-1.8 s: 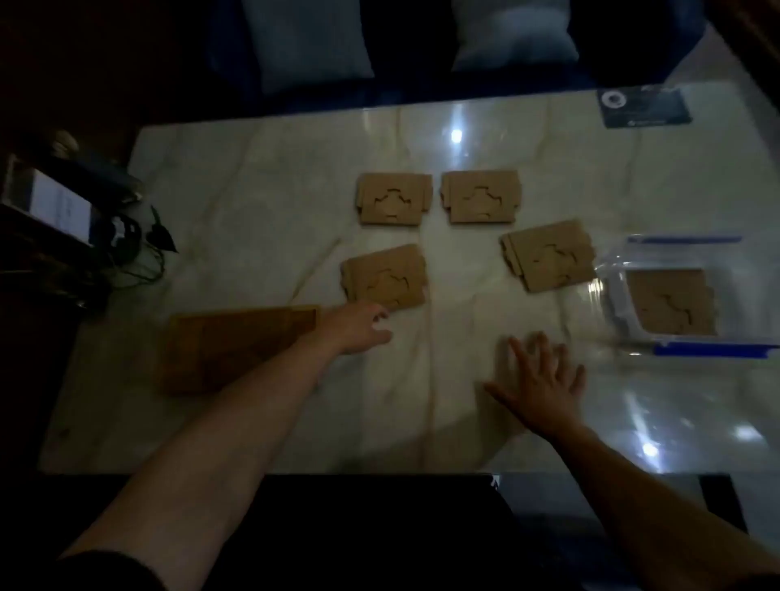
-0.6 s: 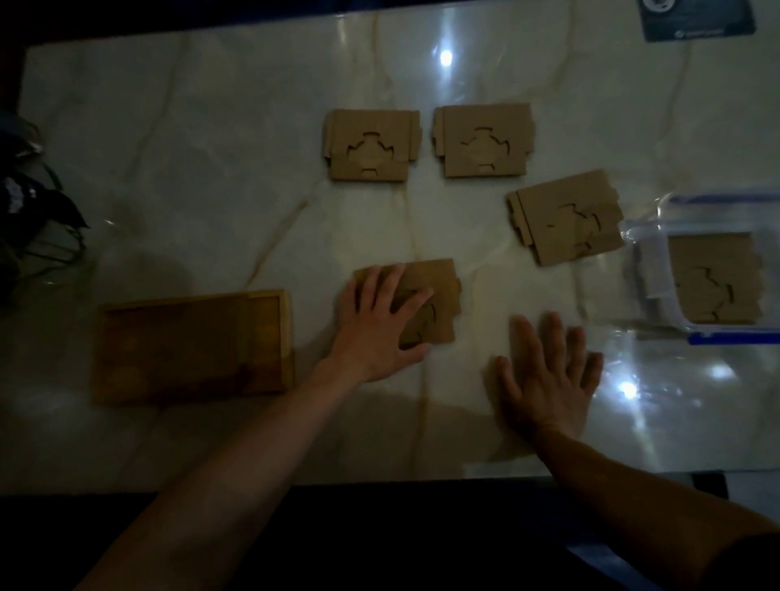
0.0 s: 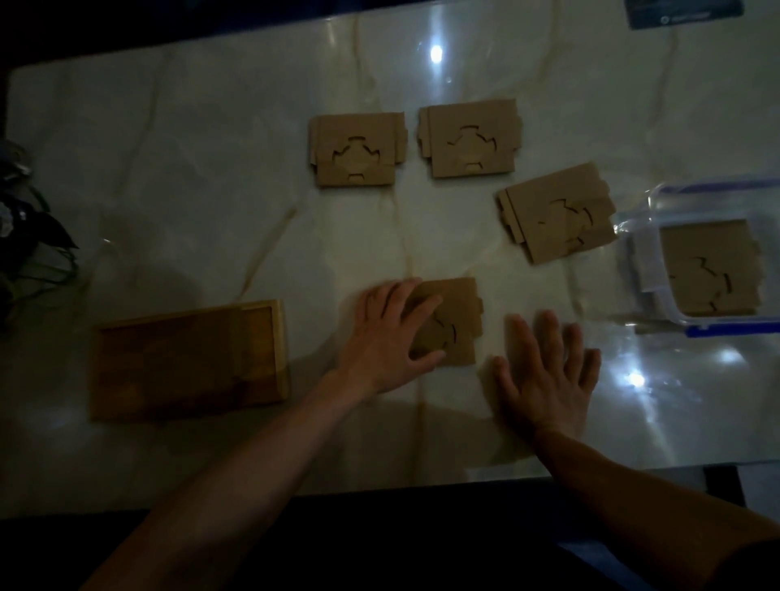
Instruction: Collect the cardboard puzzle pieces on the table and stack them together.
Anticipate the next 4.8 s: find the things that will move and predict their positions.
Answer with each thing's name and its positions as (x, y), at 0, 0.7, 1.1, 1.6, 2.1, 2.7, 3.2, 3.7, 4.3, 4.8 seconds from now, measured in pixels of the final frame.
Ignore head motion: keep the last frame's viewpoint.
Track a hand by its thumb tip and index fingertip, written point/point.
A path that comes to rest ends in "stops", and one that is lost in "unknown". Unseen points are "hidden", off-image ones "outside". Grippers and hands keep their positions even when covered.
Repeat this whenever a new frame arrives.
brown cardboard puzzle piece: (357, 149) (361, 148) (358, 153) (366, 223) (426, 315) (431, 322) (429, 322) (424, 334) stops
left hand: (439, 349)/(432, 295) (358, 190)/(354, 115) (358, 200)/(359, 126) (376, 263)/(355, 194) (425, 360)/(421, 283) (431, 371)/(432, 296) (432, 371)/(431, 294) (504, 282)/(497, 246) (564, 252)/(554, 187) (561, 264)/(548, 200)

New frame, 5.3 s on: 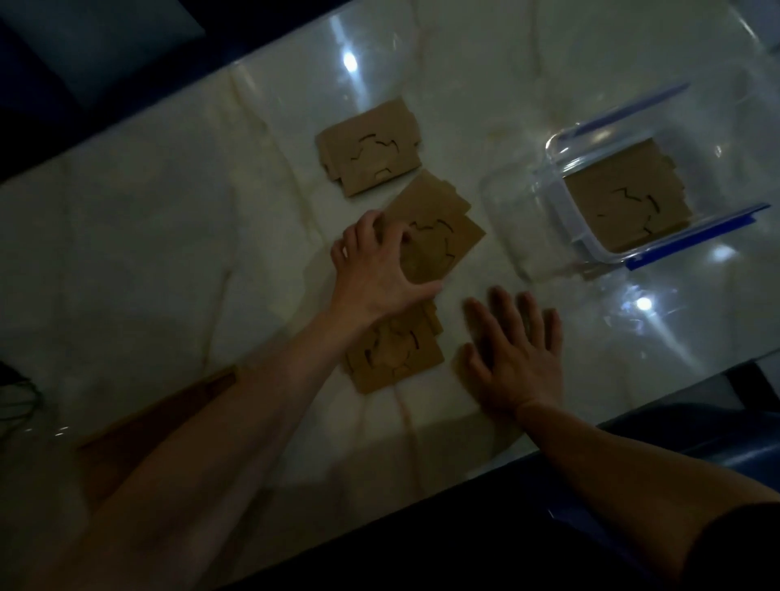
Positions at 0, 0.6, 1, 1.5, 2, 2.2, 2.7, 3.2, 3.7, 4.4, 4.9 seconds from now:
brown cardboard puzzle piece: (422, 234) (392, 340) (394, 336) (392, 336) (386, 338) (386, 338) (386, 338) (386, 338) (386, 338) hidden hidden
brown cardboard puzzle piece: (369, 146) (369, 146) (369, 146) (369, 146) (369, 146) (369, 146) (373, 146) (366, 181) (354, 269) (389, 341) (391, 338)
left hand: (440, 286)/(406, 238) (395, 395)/(374, 330) (394, 390)/(381, 324) (395, 389)/(380, 316) (362, 257)/(354, 247) (360, 200)/(344, 188) (374, 199)/(347, 125) (375, 225)/(347, 166) (367, 323)/(337, 251) (393, 399)/(376, 317) (395, 393)/(378, 315)

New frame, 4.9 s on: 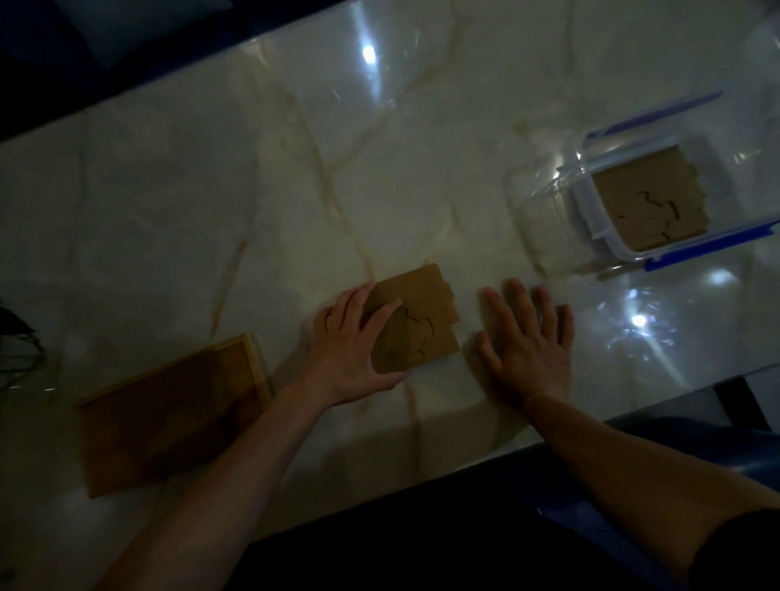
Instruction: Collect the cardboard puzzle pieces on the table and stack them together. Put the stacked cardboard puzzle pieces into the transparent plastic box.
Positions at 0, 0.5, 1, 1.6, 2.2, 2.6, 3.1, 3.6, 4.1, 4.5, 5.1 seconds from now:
brown cardboard puzzle piece: (405, 319) (399, 322) (401, 322) (421, 322) (448, 319) (455, 319) (458, 327) (466, 330) (468, 333) (461, 331) (468, 328)
left hand: (404, 375)/(393, 297) (371, 353)/(329, 315) (370, 335)/(343, 333) (396, 342)/(364, 332) (412, 342)/(390, 328) (416, 341)/(404, 320) (422, 350)/(404, 323) (467, 383)/(456, 310) (471, 379)/(467, 311) (434, 350)/(350, 300) (387, 370)/(338, 307)
right hand: (480, 334)/(493, 287) (479, 334)/(493, 286) (448, 303)/(451, 294) (449, 320)/(467, 294) (488, 326)/(488, 304) (485, 328)/(484, 308) (485, 335)/(484, 316) (484, 339)/(485, 316) (481, 349)/(478, 311) (481, 346)/(476, 325) (482, 343)/(484, 323)

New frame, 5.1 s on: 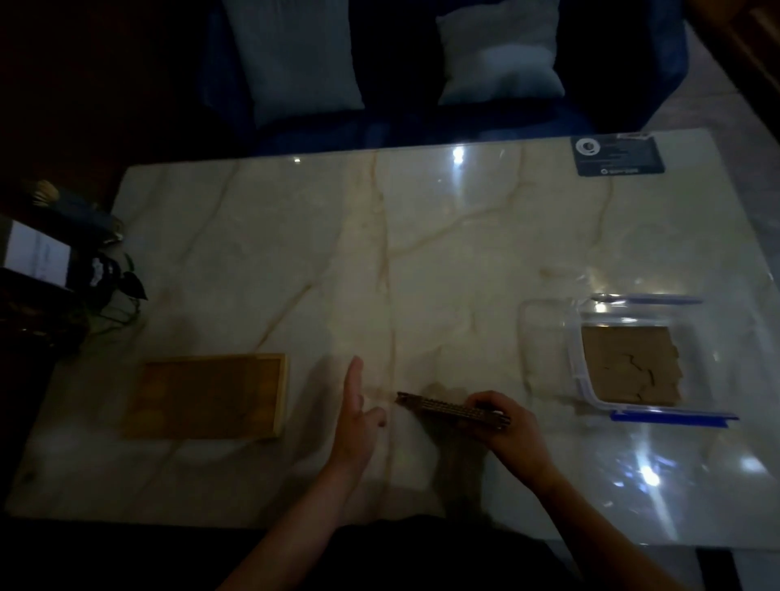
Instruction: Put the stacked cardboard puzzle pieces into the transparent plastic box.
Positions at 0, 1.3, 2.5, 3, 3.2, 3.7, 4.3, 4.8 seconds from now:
brown cardboard puzzle piece: (451, 412) (430, 468) (663, 425) (676, 355) (659, 357) (643, 358) (631, 360) (641, 359)
left hand: (379, 422)/(361, 359) (391, 460)/(395, 430) (593, 412)/(585, 395) (654, 347)/(653, 346) (657, 343)/(639, 343) (643, 345)/(632, 355) (627, 348)/(582, 346) (636, 349)/(588, 336)
right hand: (459, 428)/(465, 412) (438, 485)/(454, 466) (718, 425)/(712, 417) (709, 350)/(704, 347) (686, 350)/(684, 356) (666, 355)/(671, 370) (664, 352)/(662, 355) (664, 357)/(663, 357)

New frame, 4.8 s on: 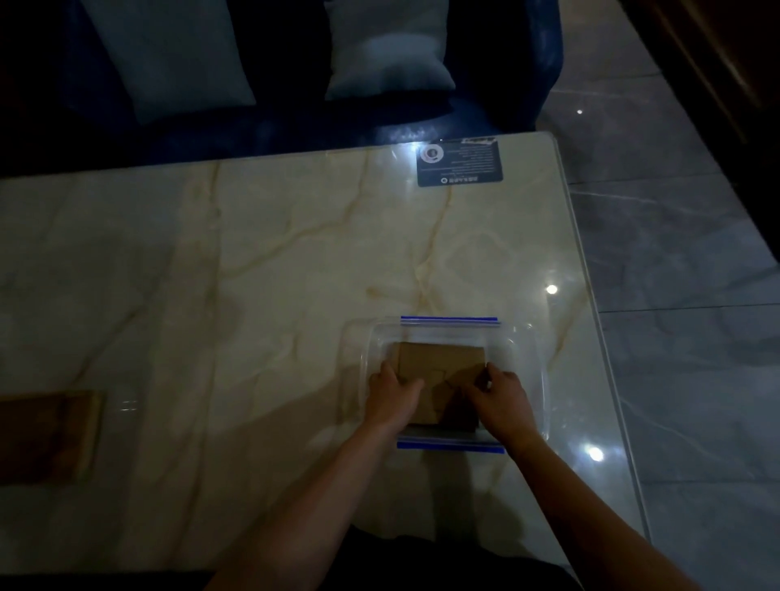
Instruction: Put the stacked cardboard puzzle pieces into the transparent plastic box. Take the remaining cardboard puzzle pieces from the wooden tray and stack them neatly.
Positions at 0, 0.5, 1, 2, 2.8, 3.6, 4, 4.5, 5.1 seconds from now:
brown cardboard puzzle piece: (439, 384) (440, 385) (443, 387) (442, 398) stops
left hand: (422, 378)/(396, 361) (420, 382)/(405, 372) (444, 375)/(436, 332) (459, 382)/(453, 338) (444, 369)/(445, 326) (419, 393)/(419, 383) (422, 393)/(411, 362) (416, 391)/(408, 364) (355, 559)/(353, 525)
right hand: (461, 381)/(468, 379) (468, 382)/(471, 381) (448, 434)/(477, 375) (444, 438)/(476, 379) (444, 434)/(476, 370) (471, 378)/(467, 374) (472, 379)/(474, 368) (482, 393)/(475, 379) (433, 535)/(432, 504)

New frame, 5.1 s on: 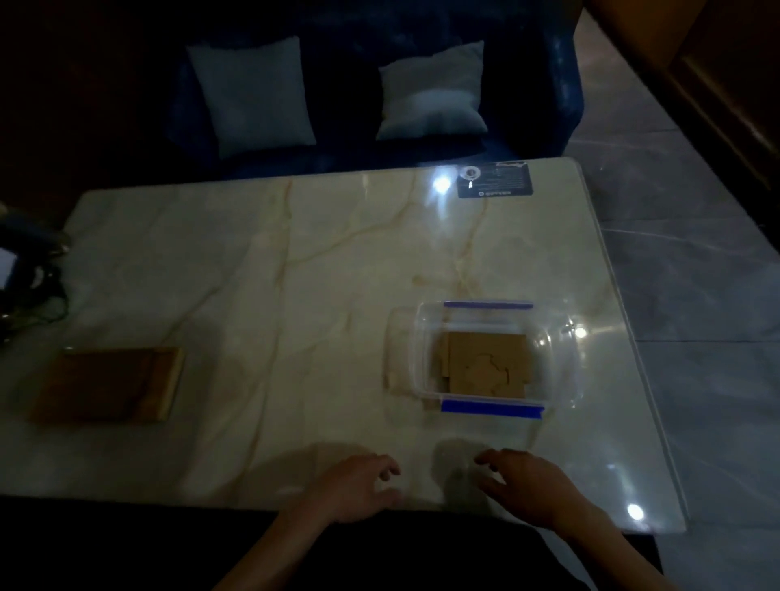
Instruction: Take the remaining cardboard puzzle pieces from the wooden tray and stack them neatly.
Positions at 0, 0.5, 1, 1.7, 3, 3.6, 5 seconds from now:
stack of cardboard puzzle pieces: (107, 385) (107, 385) (107, 385) (123, 387) (150, 379) (282, 394) (332, 396)
left hand: (402, 492)/(399, 469) (292, 506)/(293, 482) (169, 494)/(178, 483) (74, 395)/(70, 390) (106, 380)/(95, 375) (244, 397)/(228, 387) (293, 402)/(257, 342)
right hand: (474, 474)/(471, 455) (378, 487)/(382, 478) (257, 464)/(266, 453) (117, 382)/(144, 380) (134, 376)/(158, 364) (286, 398)/(284, 382) (329, 404)/(331, 389)

